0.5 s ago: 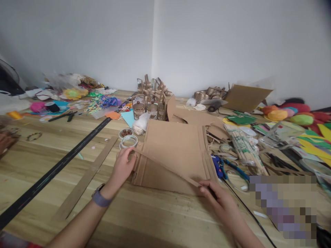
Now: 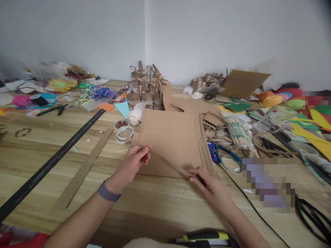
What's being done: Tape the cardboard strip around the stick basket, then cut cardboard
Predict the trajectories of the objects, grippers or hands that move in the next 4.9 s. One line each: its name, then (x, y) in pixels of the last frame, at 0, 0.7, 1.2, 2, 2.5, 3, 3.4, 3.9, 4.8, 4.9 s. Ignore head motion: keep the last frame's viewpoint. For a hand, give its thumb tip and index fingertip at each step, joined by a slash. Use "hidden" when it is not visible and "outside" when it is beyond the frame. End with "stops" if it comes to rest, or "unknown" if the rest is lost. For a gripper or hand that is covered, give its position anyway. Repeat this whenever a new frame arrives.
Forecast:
narrow cardboard strip: (163, 159) (156, 191) (153, 195) (154, 177) (157, 176) (157, 178) stops
black and yellow utility knife: (206, 239) (206, 239) (206, 239) (203, 198) (173, 181) (175, 180) (183, 177) (176, 182) (180, 181) (181, 182)
left hand: (151, 148)/(151, 150) (157, 173)/(163, 174) (164, 190)/(163, 192) (159, 171)/(160, 165) (160, 176)/(161, 168) (161, 176)/(164, 170) (160, 176)/(165, 171) (162, 177)/(163, 173) (159, 177)/(165, 171) (160, 177)/(165, 171)
right hand: (191, 177)/(188, 176) (203, 176)/(199, 180) (198, 170)/(194, 167) (208, 207)/(204, 199) (173, 187)/(175, 179) (174, 187)/(177, 177) (181, 184)/(184, 175) (177, 188)/(180, 178) (181, 188)/(184, 178) (181, 187)/(184, 178)

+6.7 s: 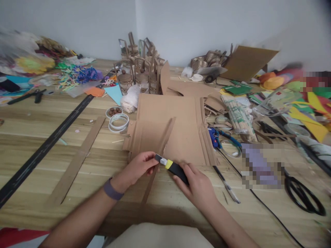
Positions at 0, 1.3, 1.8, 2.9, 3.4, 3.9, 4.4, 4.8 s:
narrow cardboard strip: (155, 169) (153, 174) (152, 175) (147, 177) (148, 179) stops
black and yellow utility knife: (177, 170) (179, 169) (183, 167) (182, 167) (182, 167) (180, 168) (183, 168) (185, 167)
left hand: (162, 160)/(158, 165) (163, 160)/(159, 165) (163, 160)/(158, 167) (165, 161)/(162, 169) stops
right hand: (176, 175)/(176, 166) (178, 173)/(179, 165) (181, 171)/(183, 163) (181, 172)/(182, 162) (181, 172)/(182, 162) (178, 172)/(181, 163) (181, 172)/(182, 162) (183, 170)/(184, 161)

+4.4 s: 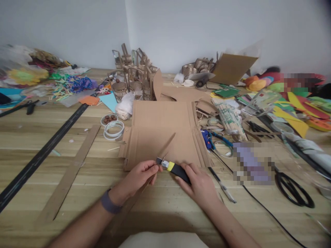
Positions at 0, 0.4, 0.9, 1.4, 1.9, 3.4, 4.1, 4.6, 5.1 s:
narrow cardboard strip: (143, 187) (144, 187) (143, 188) (142, 189) (140, 186) (142, 181) (157, 153) (159, 163) (152, 159)
black and yellow utility knife: (178, 172) (180, 170) (178, 172) (177, 172) (194, 160) (204, 157) (206, 167) stops
left hand: (160, 165)/(160, 173) (160, 164)/(159, 173) (160, 162)/(161, 171) (160, 163)/(160, 172) (157, 161)/(157, 171) (157, 162)/(157, 172) (156, 161)/(156, 168) (159, 168)/(152, 176) (153, 160)/(148, 168)
right hand: (177, 175)/(179, 166) (179, 174)/(180, 164) (176, 176)/(178, 166) (176, 176)/(178, 167) (191, 166)/(192, 160) (201, 161)/(205, 155) (169, 165)/(166, 168) (161, 168)/(167, 179) (224, 138)/(223, 147)

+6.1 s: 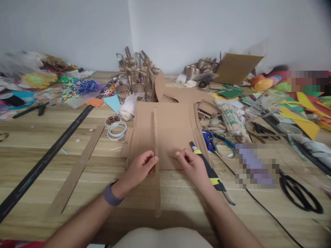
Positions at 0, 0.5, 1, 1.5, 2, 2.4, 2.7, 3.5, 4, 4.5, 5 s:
narrow cardboard strip: (157, 160) (180, 138) (180, 134) (159, 134) (158, 130) (164, 132) (169, 134) (170, 134) stops
left hand: (158, 157)/(152, 166) (170, 171)/(165, 174) (171, 180)/(167, 185) (162, 167)/(158, 174) (162, 167)/(158, 172) (163, 168)/(159, 172) (164, 168)/(160, 173) (159, 174)/(162, 175) (158, 174)/(162, 176) (157, 173)/(161, 175) (159, 172)/(163, 173)
right hand: (175, 154)/(181, 163) (174, 155)/(176, 164) (173, 155)/(174, 163) (165, 172)/(162, 174) (165, 172)/(163, 175) (165, 173)/(164, 176) (165, 173)/(164, 176) (167, 173)/(166, 175) (166, 174)/(165, 177) (165, 174)/(164, 177) (166, 173)/(164, 173)

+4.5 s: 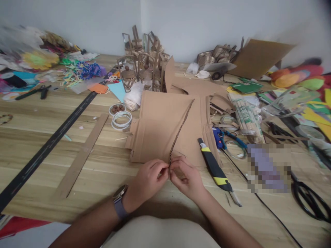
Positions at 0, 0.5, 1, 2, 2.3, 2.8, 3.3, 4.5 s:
narrow cardboard strip: (181, 130) (181, 130) (182, 130) (183, 132) (184, 132) (186, 131) (187, 133) (186, 136)

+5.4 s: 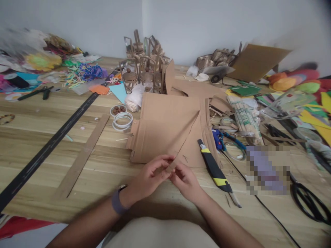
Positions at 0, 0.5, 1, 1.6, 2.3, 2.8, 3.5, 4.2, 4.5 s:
narrow cardboard strip: (186, 138) (169, 126) (165, 129) (167, 130) (167, 130) (171, 130) (173, 133) (178, 134) (174, 134)
left hand: (170, 170)/(172, 172) (156, 158)/(160, 159) (159, 164)/(162, 166) (165, 170)/(169, 171) (165, 173)/(169, 179) (164, 173)/(165, 181) (165, 169)/(166, 177) stops
right hand: (168, 173)/(168, 175) (167, 234)/(160, 245) unknown

